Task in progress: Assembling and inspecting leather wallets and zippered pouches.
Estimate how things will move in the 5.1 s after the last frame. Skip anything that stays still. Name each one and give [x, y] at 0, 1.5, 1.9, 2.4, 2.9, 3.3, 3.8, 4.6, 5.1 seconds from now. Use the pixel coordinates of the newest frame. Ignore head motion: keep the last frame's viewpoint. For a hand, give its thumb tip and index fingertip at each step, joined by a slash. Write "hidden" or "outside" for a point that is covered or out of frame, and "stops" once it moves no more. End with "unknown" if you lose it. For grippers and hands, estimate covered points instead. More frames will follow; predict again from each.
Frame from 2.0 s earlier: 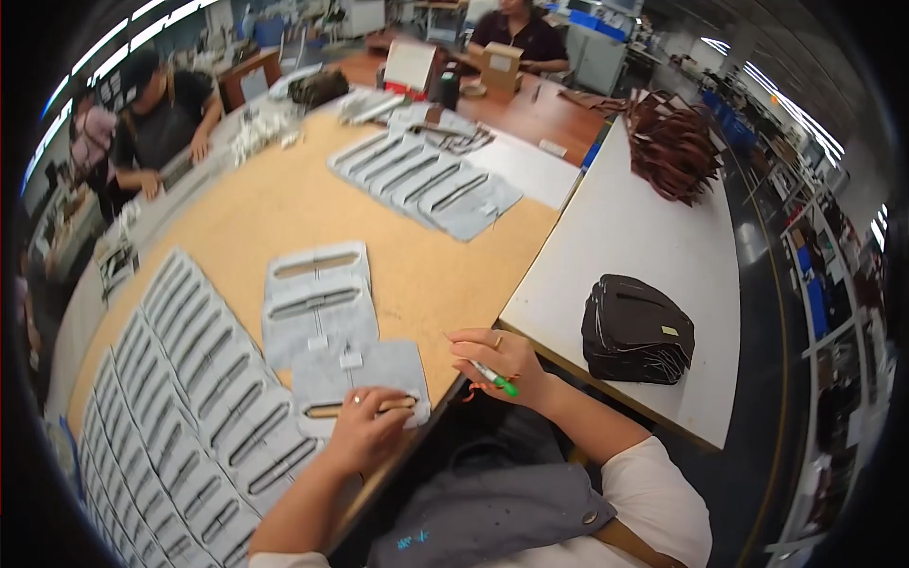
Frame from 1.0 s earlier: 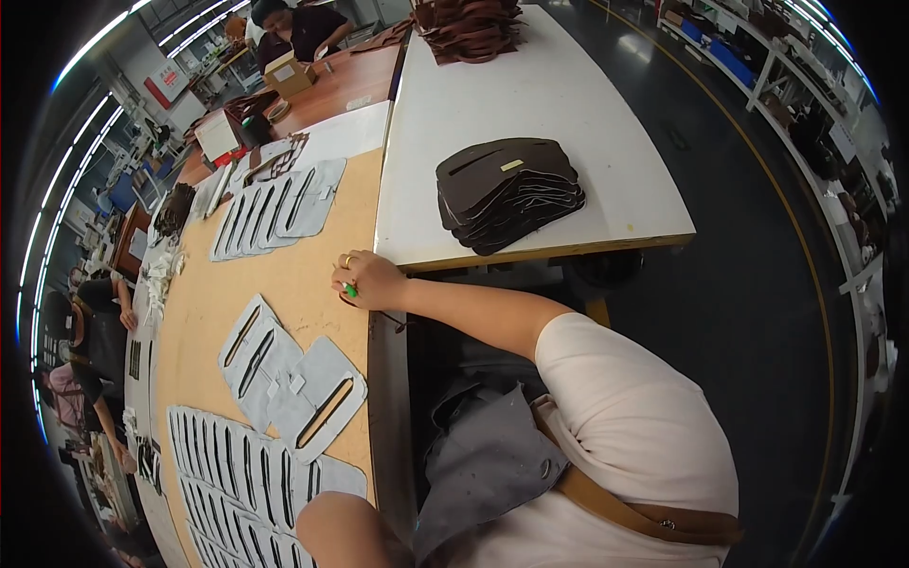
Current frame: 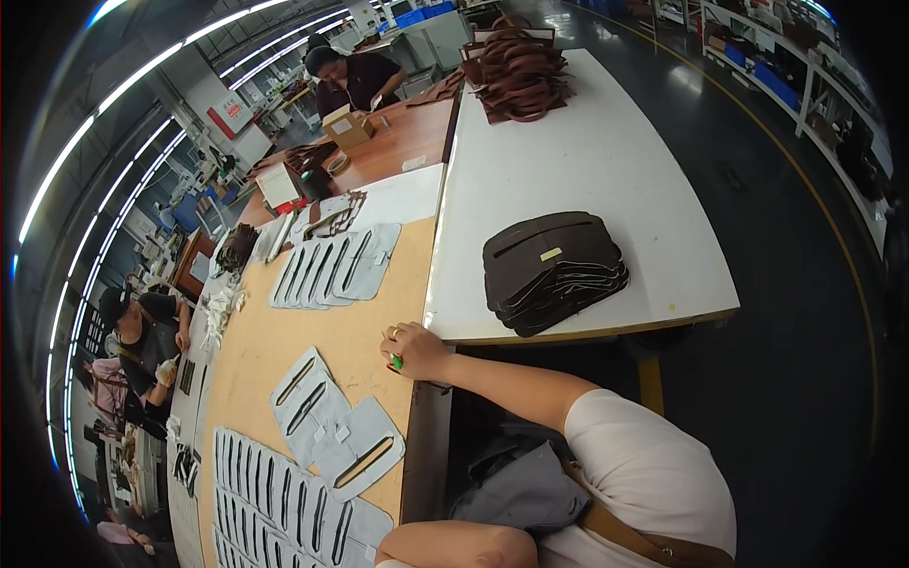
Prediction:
green-handled awl with orange cord: [395, 359] [425, 356] [436, 355] [427, 356] [409, 358] [400, 382] [413, 409] [399, 371] [398, 370]
left hand: outside [432, 475]/[429, 462] [416, 467]/[422, 461] [438, 475]/[430, 457] [405, 458]/[395, 432] [384, 443]/[379, 433] [396, 447]/[388, 425] [393, 444]/[386, 426] [382, 440]/[367, 417]
right hand: [388, 358]/[391, 353] [411, 352]/[402, 350] [424, 349]/[412, 346] [417, 349]/[406, 345] [395, 366]/[377, 355] [384, 404]/[386, 406] [404, 426]/[391, 419] [385, 390]/[385, 396] [385, 385]/[391, 393]

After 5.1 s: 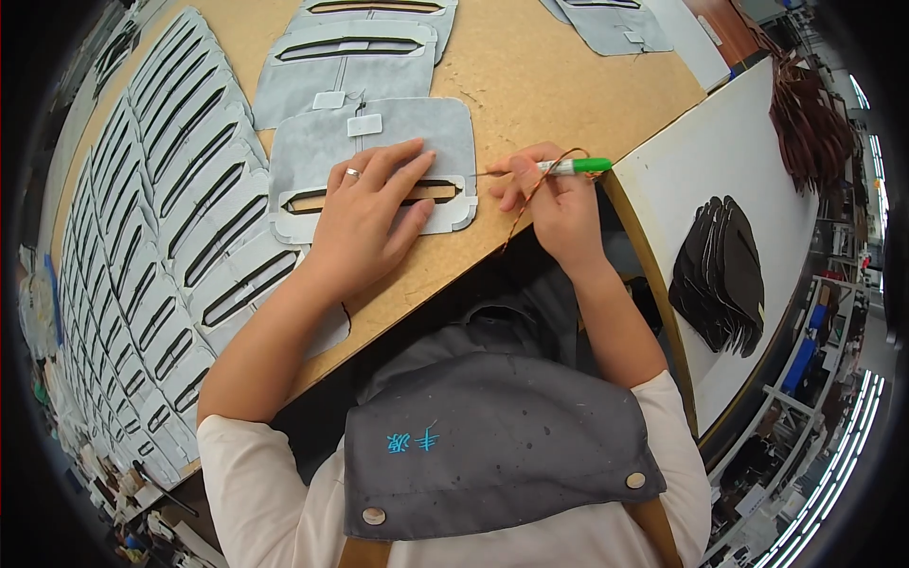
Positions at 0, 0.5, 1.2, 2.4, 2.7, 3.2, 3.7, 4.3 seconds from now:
green-handled awl with orange cord: [554, 168] [530, 148] [550, 243] [512, 249] [500, 244] [575, 186] [537, 139] [547, 141]
slotted leather panel, dark front and grey back: [372, 168] [374, 169] [374, 170] [374, 169] [372, 170] [390, 177] [394, 172] [405, 170]
left hand: [416, 203]/[432, 160] [427, 231]/[446, 209] [417, 230]/[446, 206] [419, 231]/[456, 186] [420, 212]/[426, 161] [281, 196]/[285, 172] [285, 146]/[285, 121] [298, 147]/[295, 120]
right hand: [516, 160]/[503, 170] [492, 149]/[481, 175] [502, 234]/[502, 223] [484, 228]/[476, 210] [465, 249]/[470, 206] [530, 165]/[529, 147] [502, 111]/[497, 124] [507, 117]/[503, 120]

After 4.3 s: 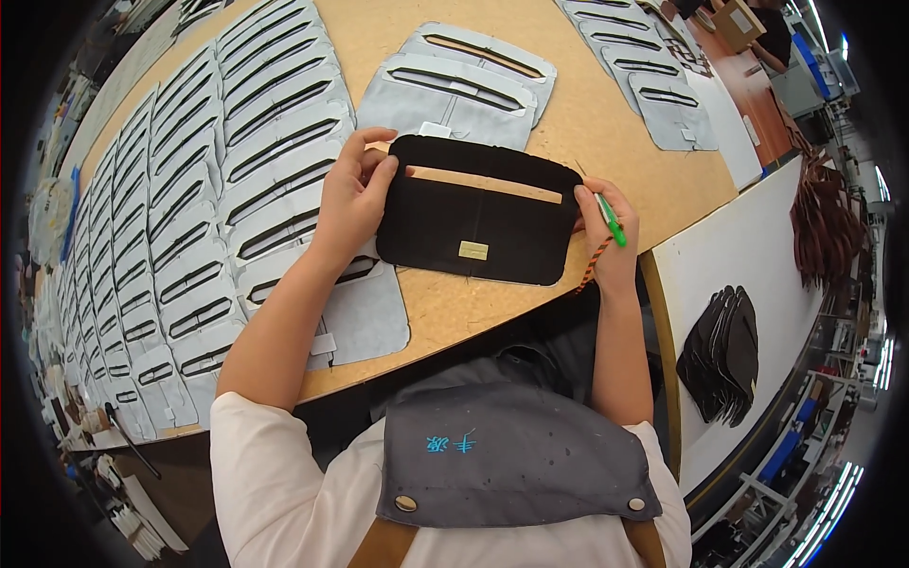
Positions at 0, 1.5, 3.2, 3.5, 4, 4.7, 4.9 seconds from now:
green-handled awl with orange cord: [606, 214] [764, 388] [660, 303] [592, 280] [597, 233] [563, 342] [573, 333]
slotted leather panel, dark front and grey back: [479, 210] [715, 331] [739, 334] stops
slotted leather panel, dark front and grey back: [449, 104] [449, 104] [459, 230] [454, 255] stops
left hand: [394, 161]/[396, 136] [378, 154]/[392, 136] [445, 243]/[499, 222] [476, 278]/[508, 255] [481, 285]/[515, 267] [477, 282]/[510, 269] [474, 280]/[509, 266]
right hand: [579, 187]/[573, 189] [772, 365]/[766, 358] [642, 271]/[644, 245] [564, 269]/[562, 252] [564, 233]/[552, 243] [532, 316]/[540, 304] [541, 312]/[548, 302]

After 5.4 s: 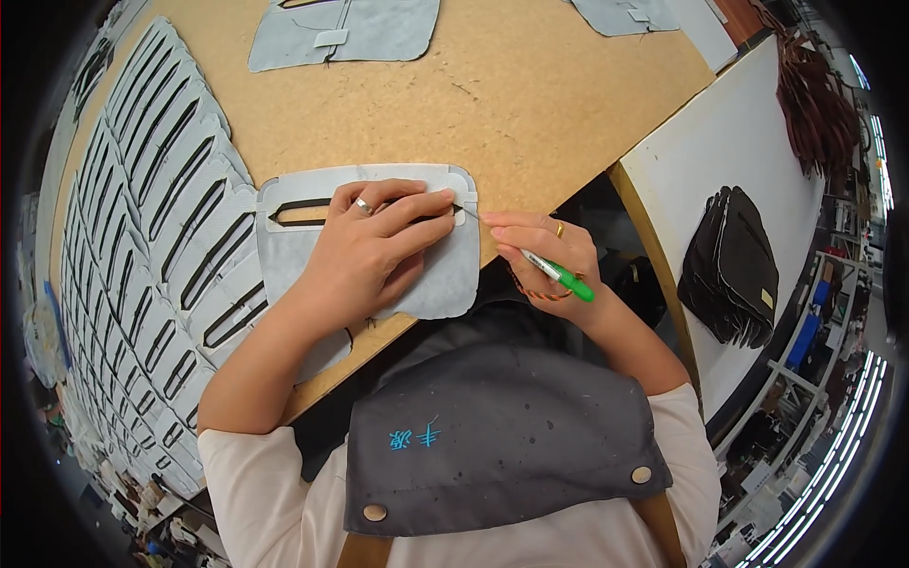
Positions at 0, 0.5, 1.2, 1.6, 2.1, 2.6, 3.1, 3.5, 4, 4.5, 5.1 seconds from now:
green-handled awl with orange cord: [544, 266] [545, 260] [575, 240] [533, 259] [561, 216] [554, 228] [533, 248] [617, 206] [645, 257] [568, 196] [531, 161]
slotted leather panel, dark front and grey back: [369, 239] [369, 241] [373, 243] [372, 241] [372, 247] [370, 242] [372, 240] [370, 236] [404, 168] [367, 178] [369, 180]
left hand: [406, 256]/[447, 225] [413, 253]/[445, 217] [419, 260]/[454, 220] [418, 260]/[454, 218] [411, 261]/[454, 220] [407, 240]/[433, 191] [408, 255]/[453, 218] [410, 244]/[449, 212] [360, 114]/[356, 111] [294, 254]/[285, 269] [421, 253]/[439, 234]
right hand: [497, 244]/[499, 237] [502, 239]/[501, 232] [522, 219]/[516, 209] [490, 234]/[488, 225] [509, 205]/[499, 201] [506, 212]/[502, 205] [487, 231]/[487, 219] [570, 187]/[556, 184] [611, 232]/[597, 219] [516, 193]/[506, 198] [488, 170]/[483, 191]

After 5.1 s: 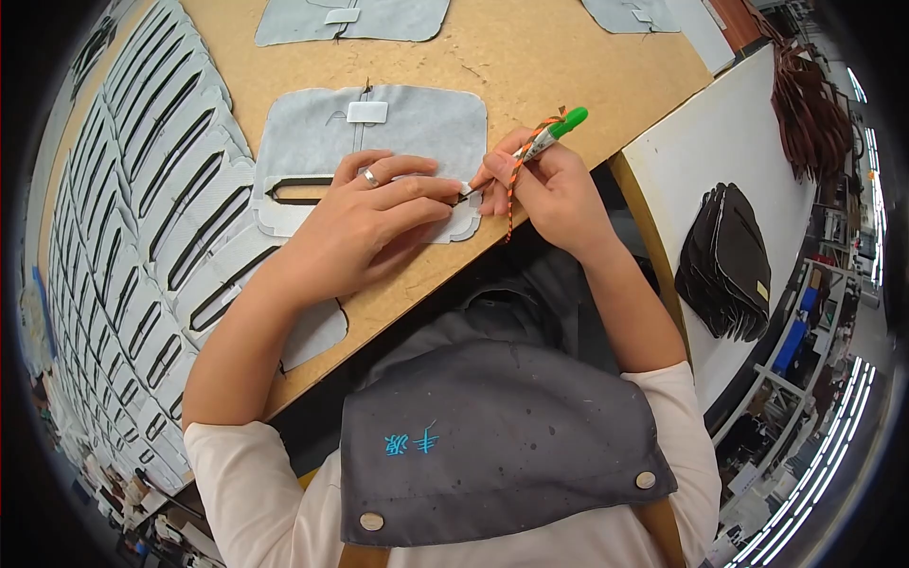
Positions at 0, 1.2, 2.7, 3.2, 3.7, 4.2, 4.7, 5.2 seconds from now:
green-handled awl with orange cord: [537, 145] [546, 241] [560, 226] [554, 183] [540, 195] [571, 267] [552, 256] [575, 243]
left hand: [421, 235]/[441, 216] [418, 232]/[440, 206] [413, 225]/[443, 176] [409, 232]/[438, 217] [421, 242]/[445, 223] [403, 233]/[441, 211] [414, 239]/[463, 216] [411, 241]/[424, 227]
right hand: [493, 152]/[487, 173] [489, 229]/[494, 218] [507, 207]/[504, 208] [500, 189]/[494, 195] [489, 214]/[493, 218] [509, 251]/[515, 244] [503, 234]/[508, 230] [519, 222]/[525, 196]

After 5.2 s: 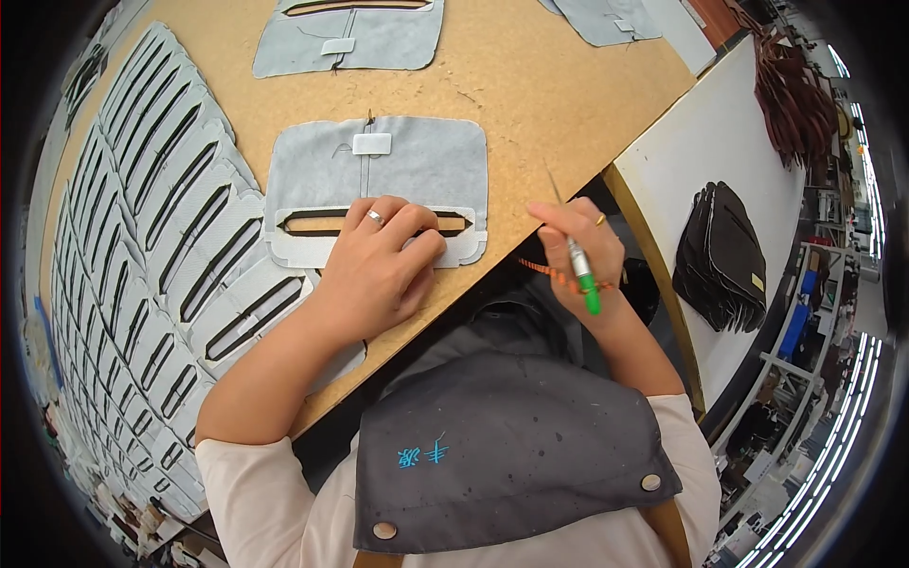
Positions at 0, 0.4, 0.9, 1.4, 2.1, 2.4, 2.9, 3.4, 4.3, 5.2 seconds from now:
green-handled awl with orange cord: [577, 258] [524, 310] [587, 148] [556, 143] [559, 143] [561, 141] [557, 142] [564, 144] [434, 239] [453, 242]
slotted leather panel, dark front and grey back: [376, 189] [417, 205] [428, 159] [405, 161] [409, 158] [410, 156] [406, 163] [414, 160] [440, 163] [439, 165]
left hand: [421, 266]/[433, 252] [402, 255]/[414, 223] [304, 152]/[315, 129] [289, 134]/[301, 150] [299, 128]/[315, 144] [304, 125]/[319, 135] [312, 134]/[318, 140] [300, 131]/[310, 130] [363, 248]/[368, 233] [367, 257]/[370, 245]
right hand: [523, 242]/[528, 216] [502, 274]/[501, 257] [546, 119]/[538, 122] [518, 120]/[513, 113] [527, 118]/[525, 113] [529, 116]/[527, 112] [525, 117]/[522, 113] [532, 118]/[529, 113] [425, 230]/[399, 214] [439, 236]/[403, 218]

